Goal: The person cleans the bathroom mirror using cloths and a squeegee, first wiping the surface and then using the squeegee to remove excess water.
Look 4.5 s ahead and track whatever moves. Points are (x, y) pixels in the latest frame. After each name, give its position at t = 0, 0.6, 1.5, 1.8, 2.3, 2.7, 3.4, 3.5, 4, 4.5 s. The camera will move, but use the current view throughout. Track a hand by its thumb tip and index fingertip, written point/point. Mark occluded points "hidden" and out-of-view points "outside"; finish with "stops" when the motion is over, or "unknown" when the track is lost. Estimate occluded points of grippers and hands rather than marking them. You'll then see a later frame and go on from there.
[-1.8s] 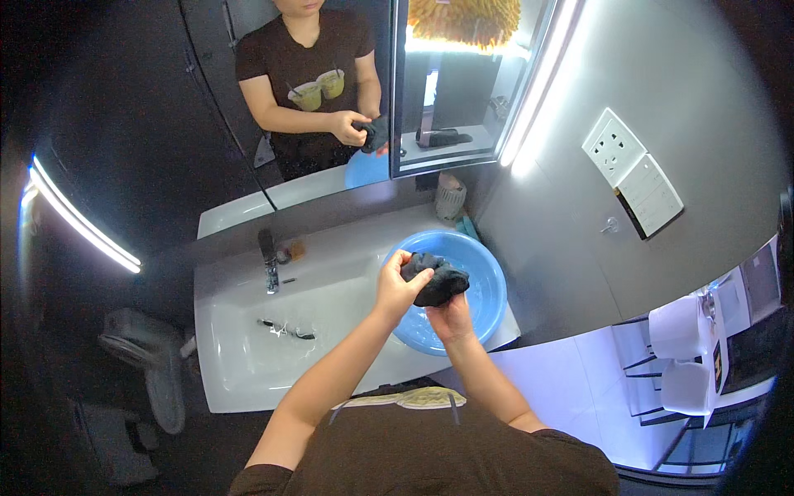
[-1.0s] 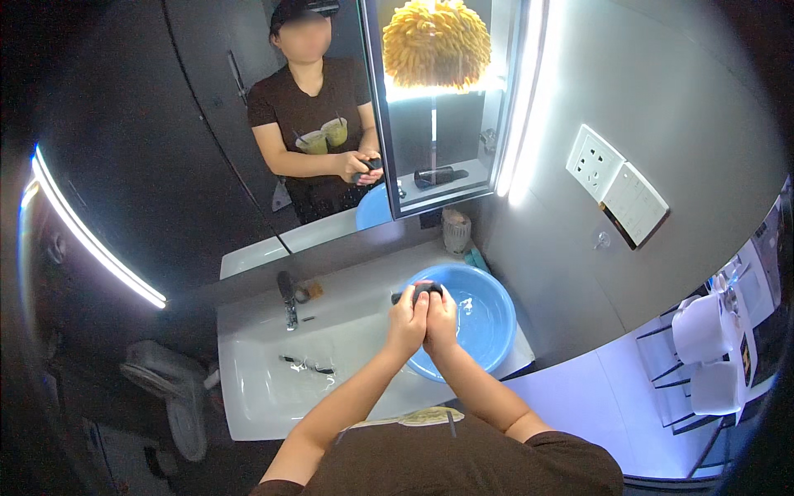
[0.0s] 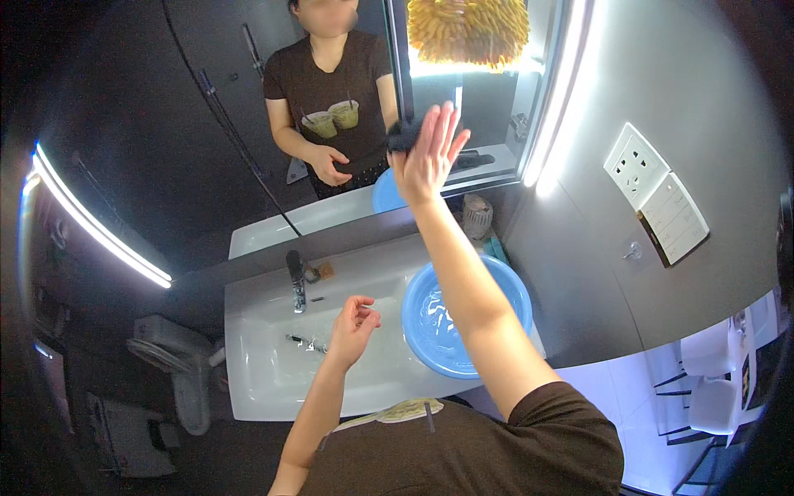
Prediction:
dark gray and pink cloth: (409, 136) (499, 168) (508, 50) (503, 79) (494, 122) (493, 106) (435, 141) (433, 178) (389, 293) (392, 306)
left hand: (376, 312)/(371, 301) (357, 320)/(356, 314) (372, 303)/(370, 298) (379, 297)/(376, 293) (370, 300)/(367, 295) (387, 303)/(385, 298) (379, 305)/(380, 300) (384, 302)/(385, 295) (363, 280)/(391, 270) (359, 291)/(383, 280)
right hand: (395, 144)/(438, 106) (488, 161)/(525, 163) (491, 43)/(548, 43) outside (480, 144)/(497, 98) (478, 120)/(506, 77) (427, 167)/(415, 131) (430, 197)/(410, 174) (393, 313)/(380, 289) (438, 203)/(432, 200)

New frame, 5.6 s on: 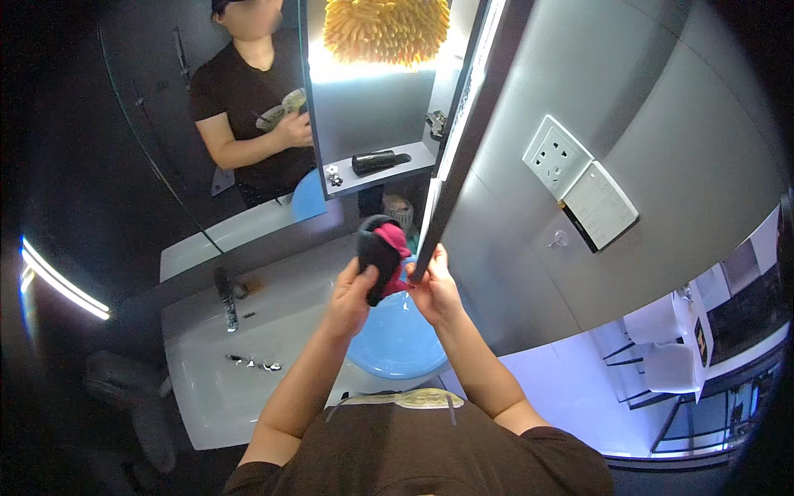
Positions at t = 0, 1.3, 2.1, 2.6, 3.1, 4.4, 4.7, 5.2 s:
dark gray and pink cloth: (383, 254) (480, 145) (499, 164) (456, 217) (451, 215) (440, 194) (470, 251) (527, 174)
framed glass cabinet door: (474, 105) (571, 74) (567, 93) (551, 102) (541, 128) (522, 135) (521, 118) (528, 65)
left hand: (368, 263)/(379, 240) (498, 151)/(482, 114) (521, 199)/(517, 142) (465, 231)/(449, 188) (450, 215)/(455, 199) (444, 198)/(444, 184) (469, 264)/(470, 242) (535, 195)/(520, 156)
right hand: (431, 245)/(427, 235) (488, 258)/(469, 246) (499, 254)/(479, 244) (496, 254)/(477, 244) (499, 253)/(474, 240) (489, 258)/(470, 263) (486, 256)/(465, 252) (477, 264)/(459, 255)

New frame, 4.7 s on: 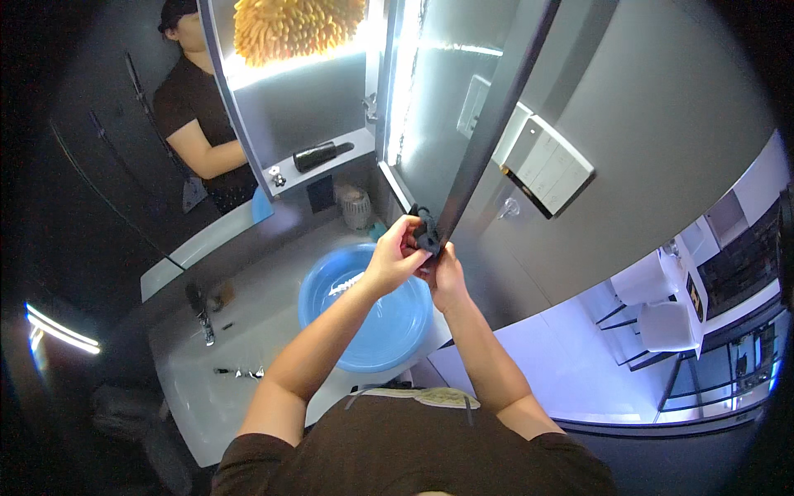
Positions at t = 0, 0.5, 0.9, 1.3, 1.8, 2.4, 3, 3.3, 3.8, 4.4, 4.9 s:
dark gray and pink cloth: (424, 233) (459, 143) (494, 19) hidden hidden (419, 3) (392, 55) (160, 135) (164, 276) (261, 269) (357, 113)
framed glass cabinet door: (459, 87) (459, 34) outside (462, 3) (457, 4) outside outside outside (309, 4) outside outside
left hand: (425, 247)/(423, 224) (472, 164)/(448, 124) (470, 46)/(494, 14) unknown
right hand: (445, 235)/(423, 234) (438, 245)/(419, 238) (441, 239)/(422, 229) (438, 237)/(419, 227) (436, 237)/(421, 227) (438, 236)/(419, 226) (400, 245)/(380, 258) (337, 239)/(325, 255) (292, 206)/(284, 218) (293, 285)/(300, 232) (352, 119)/(363, 97)

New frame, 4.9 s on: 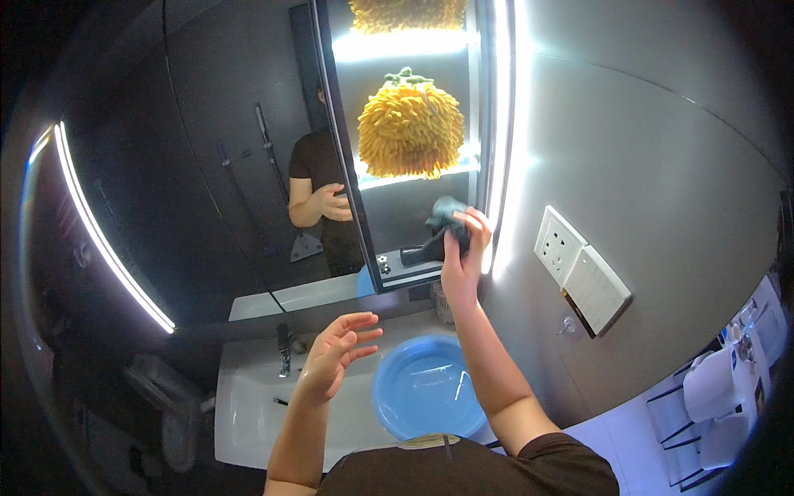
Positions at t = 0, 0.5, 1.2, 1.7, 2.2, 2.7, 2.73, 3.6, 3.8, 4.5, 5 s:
dark gray and pink cloth: (452, 226) (464, 132) outside (365, 111) (431, 226) outside outside (451, 270) (458, 276) (379, 346) (380, 319)
framed glass cabinet door: (412, 118) (412, 118) (412, 118) (412, 118) (412, 118) (412, 118) (412, 118) (412, 118) (412, 118) (412, 118) (418, 185)
left hand: (354, 327)/(368, 313) (348, 334)/(364, 323) (300, 327)/(318, 321) (315, 328)/(332, 323) (310, 345)/(328, 338) (292, 379)/(311, 364) (291, 379)/(311, 365) (320, 388)/(338, 378) (346, 372)/(362, 368) (317, 366)/(333, 366) (323, 362)/(339, 363)
right hand: (448, 231)/(457, 213) (431, 127)/(476, 93) outside (338, 140)/(333, 90) (409, 232)/(424, 196) outside outside (432, 276)/(448, 247) (446, 276)/(467, 258) (378, 325)/(376, 322) (387, 289)/(387, 282)

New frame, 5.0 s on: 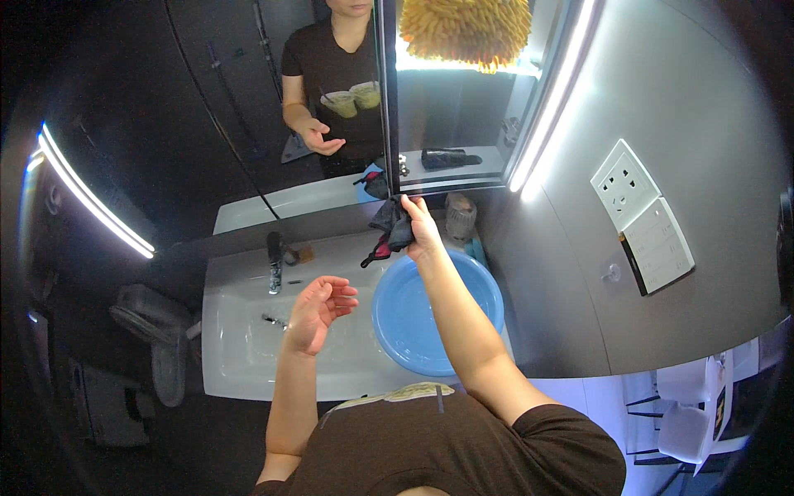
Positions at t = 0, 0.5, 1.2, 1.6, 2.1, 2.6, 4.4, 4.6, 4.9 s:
dark gray and pink cloth: (391, 228) (402, 252) (456, 308) (511, 214) hidden hidden (563, 147) (623, 62) (696, 56)
framed glass cabinet door: (469, 77) (472, 91) (518, 86) (506, 48) outside outside (507, 63) (501, 64) (500, 68)
left hand: (327, 280)/(344, 280) (370, 268)/(382, 265) (479, 253)/(488, 238) (443, 224)/(452, 215) (435, 221)/(442, 212) (422, 220)/(431, 208) (422, 207)/(429, 194) stops
right hand: (402, 193)/(402, 185) (425, 211)/(409, 210) (470, 259)/(457, 260) (516, 218)/(528, 192) unknown

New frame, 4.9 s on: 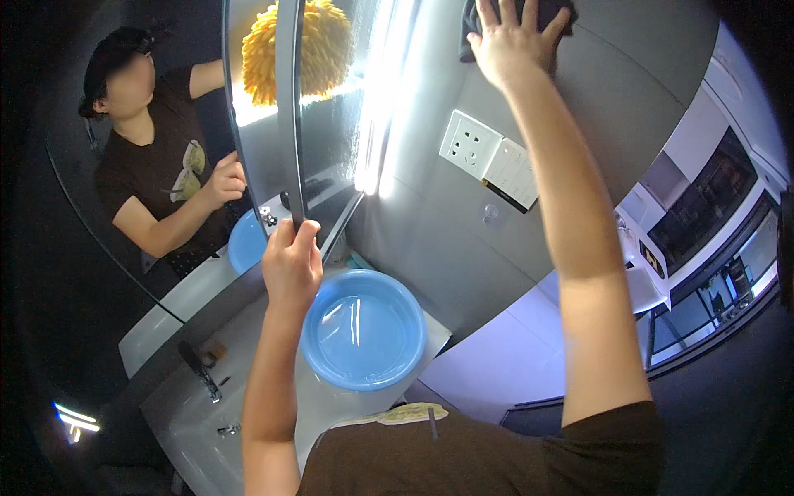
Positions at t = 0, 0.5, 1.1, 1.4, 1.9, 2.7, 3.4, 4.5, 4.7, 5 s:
dark gray and pink cloth: (515, 20) (430, 107) (443, 189) (448, 209) (451, 103) (502, 96) (443, 272) (475, 145) (522, 27) (483, 69)
framed glass cabinet door: (335, 89) (333, 96) (333, 101) (326, 99) (329, 91) (332, 97) (333, 100) stops
right hand: (476, 31)/outside (405, 139)/(403, 103) (429, 210)/(422, 179) (430, 227)/(432, 201) (444, 119)/(435, 111) (486, 101)/(483, 83) (439, 252)/(431, 249) (480, 121)/(483, 105) (514, 9)/(513, 8) (485, 75)/(473, 58)

